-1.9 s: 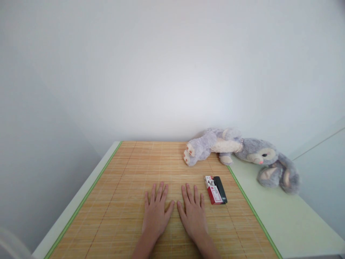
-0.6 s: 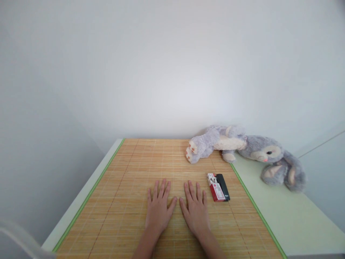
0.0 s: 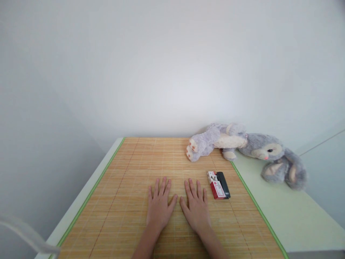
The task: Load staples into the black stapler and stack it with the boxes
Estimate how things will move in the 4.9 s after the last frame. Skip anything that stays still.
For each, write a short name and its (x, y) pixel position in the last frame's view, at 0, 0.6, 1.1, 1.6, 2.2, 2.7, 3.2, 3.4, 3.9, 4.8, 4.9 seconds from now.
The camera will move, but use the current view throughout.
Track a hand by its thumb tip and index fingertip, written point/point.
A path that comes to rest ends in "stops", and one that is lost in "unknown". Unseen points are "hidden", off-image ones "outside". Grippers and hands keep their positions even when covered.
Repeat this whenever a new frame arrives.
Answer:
black stapler: (224, 184) (224, 184) (224, 184) (224, 184) (224, 184) (224, 184) (224, 184) (224, 184) (224, 184) (188, 188) (178, 188)
white box with black picture: (212, 176) (212, 176) (212, 176) (212, 176) (212, 176) (212, 176) (212, 176) (212, 176) (212, 176) (181, 179) (171, 182)
red-bordered white staple box: (219, 189) (219, 189) (219, 189) (219, 189) (219, 189) (219, 189) (219, 189) (219, 189) (219, 189) (181, 190) (172, 191)

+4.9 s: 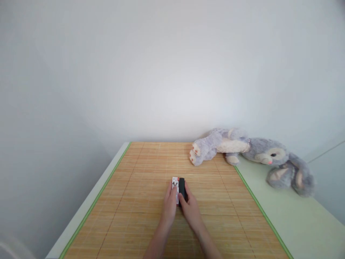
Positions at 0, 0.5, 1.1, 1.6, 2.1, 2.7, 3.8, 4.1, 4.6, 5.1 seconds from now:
black stapler: (182, 190) (197, 192) (198, 192) (197, 192) (197, 191) (183, 189) (194, 189) stops
white box with black picture: (175, 183) (172, 182) (172, 177) stops
red-bordered white staple box: (176, 194) (171, 194) (153, 191) (159, 194) (161, 193) (151, 189) stops
red and white staple box with gray picture: hidden hidden (171, 198) (171, 198) (170, 198) (154, 200) (172, 207) (187, 209) stops
left hand: (175, 186)/(173, 181) (175, 196)/(170, 183) (157, 189)/(154, 183) (163, 191)/(161, 185) (171, 199)/(170, 189) (176, 209)/(177, 192) (176, 213)/(175, 202) (185, 217)/(192, 204) (189, 218)/(188, 208) (179, 219)/(177, 201)
right hand: (181, 193)/(183, 181) (196, 193)/(199, 183) (199, 194)/(201, 184) (197, 193)/(200, 184) (198, 196)/(198, 186) (181, 191)/(179, 183) (190, 208)/(188, 211) (196, 205)/(195, 212) (195, 206)/(194, 213) (192, 204)/(190, 193)

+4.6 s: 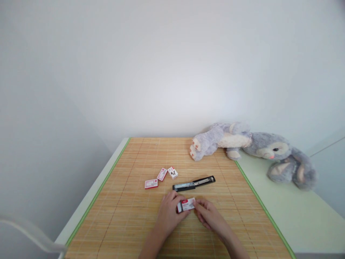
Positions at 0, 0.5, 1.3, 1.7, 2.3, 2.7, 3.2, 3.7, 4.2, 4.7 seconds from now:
black stapler: (194, 184) (194, 184) (194, 184) (194, 184) (194, 184) (194, 184) (191, 181) (178, 181) (193, 186) (194, 186)
red and white staple box with gray picture: (187, 205) (185, 203) (178, 202) (177, 202) (185, 202) (184, 202) (184, 201) (183, 201) (156, 196) (156, 195)
left hand: (189, 212)/(188, 202) (179, 212)/(177, 196) (177, 211)/(177, 199) (178, 209)/(177, 200) (184, 209)/(184, 198) (189, 210)/(184, 189) (190, 206)/(182, 185) (189, 205)/(184, 190) (156, 199)/(156, 192) (156, 198)/(156, 190)
right hand: (194, 200)/(194, 207) (192, 198)/(190, 187) (182, 200)/(181, 202) (179, 203)/(178, 205) (187, 209)/(184, 201) (211, 186)/(213, 169) (203, 183)/(202, 179) (177, 184)/(176, 180) (193, 188)/(191, 182) (193, 188)/(192, 182)

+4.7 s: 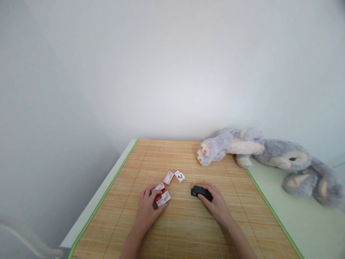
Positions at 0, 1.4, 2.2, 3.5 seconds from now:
black stapler: (202, 193) (202, 192) (202, 192) (159, 182)
white box with black picture: (180, 176) (172, 180) (160, 181) (150, 175)
red-bordered white staple box: (159, 189) (162, 189) (151, 189) (143, 187)
red-bordered white staple box: (169, 178) (166, 177) (153, 180) (144, 175)
red and white staple box with gray picture: (163, 199) (167, 192) (156, 195) (149, 189)
left hand: (163, 203)/(163, 194) (169, 194)/(168, 178) (158, 195)/(157, 182) (146, 185)/(144, 174)
right hand: (201, 195)/(200, 189) (172, 181)/(174, 178) (157, 183)/(157, 180) (160, 196)/(159, 182)

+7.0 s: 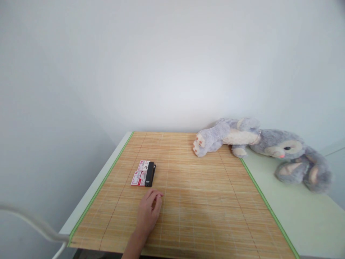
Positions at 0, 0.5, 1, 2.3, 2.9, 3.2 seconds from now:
left hand: (160, 196)/(163, 197) (160, 197)/(164, 198) (169, 197)/(173, 191) (183, 199)/(184, 183) (183, 199)/(184, 183) (182, 202)/(183, 186)

